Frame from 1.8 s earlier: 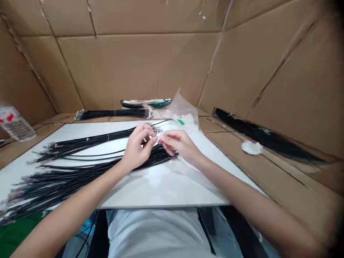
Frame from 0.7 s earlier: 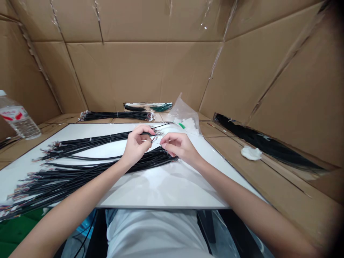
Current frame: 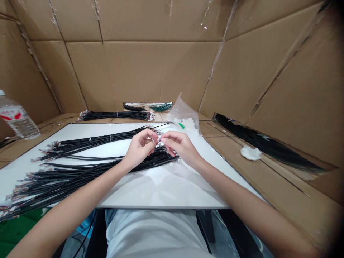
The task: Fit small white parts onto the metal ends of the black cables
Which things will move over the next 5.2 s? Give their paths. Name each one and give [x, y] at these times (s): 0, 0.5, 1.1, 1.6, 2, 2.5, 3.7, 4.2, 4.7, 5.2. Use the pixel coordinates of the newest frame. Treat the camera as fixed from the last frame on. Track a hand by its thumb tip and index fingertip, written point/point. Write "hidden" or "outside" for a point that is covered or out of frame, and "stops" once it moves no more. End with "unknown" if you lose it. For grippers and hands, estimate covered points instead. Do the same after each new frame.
small white connector housing: [160, 139] [160, 140] [160, 139] [160, 143] [160, 143] [161, 144] [165, 156] [166, 154] [164, 147] [162, 140]
left hand: [159, 142]/[156, 139] [156, 143]/[157, 139] [157, 148]/[158, 140] [157, 149]/[160, 141] [155, 151]/[158, 143] [154, 152]/[157, 146] [155, 153]/[157, 151] [158, 157]/[162, 155] [160, 148]/[158, 150] [162, 146]/[157, 148]
right hand: [161, 139]/[160, 143] [162, 140]/[162, 145] [162, 138]/[161, 143] [161, 141]/[164, 148] [160, 142]/[163, 148] [161, 144]/[164, 150] [159, 153]/[161, 153] [161, 152]/[164, 155] [159, 147]/[162, 146] [161, 138]/[167, 145]

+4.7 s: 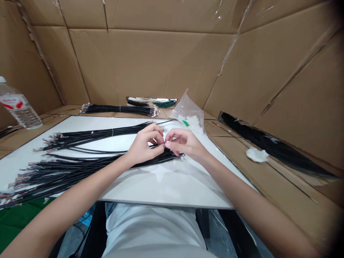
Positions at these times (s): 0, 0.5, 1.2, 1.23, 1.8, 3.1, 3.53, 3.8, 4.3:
small white connector housing: [169, 144] [168, 137] [166, 133] [166, 133] [167, 135] stops
left hand: [165, 145]/[163, 147] [167, 142]/[162, 145] [168, 139]/[162, 139] [168, 139]/[162, 139] [167, 140]/[167, 140] [167, 137]/[164, 141] [167, 136]/[161, 139] stops
right hand: [164, 143]/[167, 143] [167, 135]/[172, 142] [168, 134]/[167, 134] [168, 134]/[166, 134] [168, 136]/[167, 136] stops

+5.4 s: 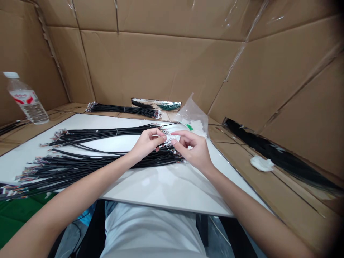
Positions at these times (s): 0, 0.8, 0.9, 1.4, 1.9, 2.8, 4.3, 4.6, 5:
left hand: [169, 137]/[164, 140] [167, 132]/[162, 135] [168, 132]/[162, 135] [171, 139]/[166, 142] [174, 143]/[167, 145] [171, 150]/[168, 151] [171, 141]/[166, 144] [171, 139]/[164, 143] [172, 140]/[167, 143]
right hand: [173, 140]/[170, 136] [173, 139]/[173, 141] [173, 139]/[173, 140] [174, 136]/[177, 144] [174, 135]/[175, 141] [173, 138]/[179, 145] stops

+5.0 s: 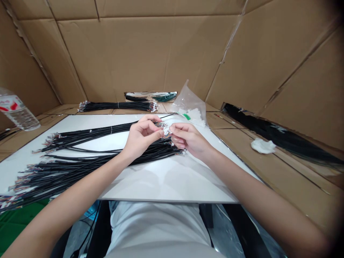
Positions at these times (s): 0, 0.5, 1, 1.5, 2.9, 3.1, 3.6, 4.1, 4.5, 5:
black cable with metal terminals: [101, 151] [101, 150] [102, 149] [104, 147] stops
left hand: [166, 132]/[161, 136] [163, 135]/[160, 140] [163, 137]/[164, 144] [163, 138]/[169, 140] [162, 137]/[163, 144] [163, 136]/[166, 143] [162, 135]/[162, 138] [162, 135]/[160, 140] [161, 136]/[161, 141] [161, 136]/[160, 146]
right hand: [167, 129]/[176, 136] [167, 130]/[174, 138] [166, 131]/[173, 139] [163, 133]/[170, 140] [163, 132]/[173, 140] [164, 133]/[174, 140] [165, 131]/[172, 140] stops

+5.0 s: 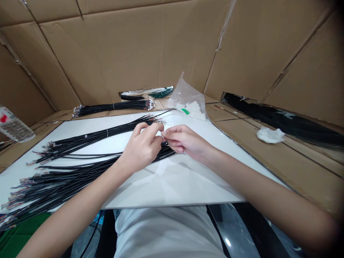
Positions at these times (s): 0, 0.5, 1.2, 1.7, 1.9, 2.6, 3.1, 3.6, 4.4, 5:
left hand: [157, 137]/[157, 147] [160, 137]/[160, 138] [158, 138]/[159, 144] [151, 134]/[161, 139] [153, 137]/[159, 135] [162, 138]/[163, 141] [164, 140]/[166, 148] [162, 134]/[161, 139] [158, 136]/[157, 142] [156, 134]/[157, 138]
right hand: [158, 134]/[169, 141] [161, 130]/[169, 139] [158, 132]/[169, 142] [160, 127]/[172, 137] [161, 126]/[173, 135] [162, 126]/[173, 135] [162, 128]/[167, 136] [161, 128]/[169, 136] [160, 130]/[167, 139] [160, 130]/[167, 138]

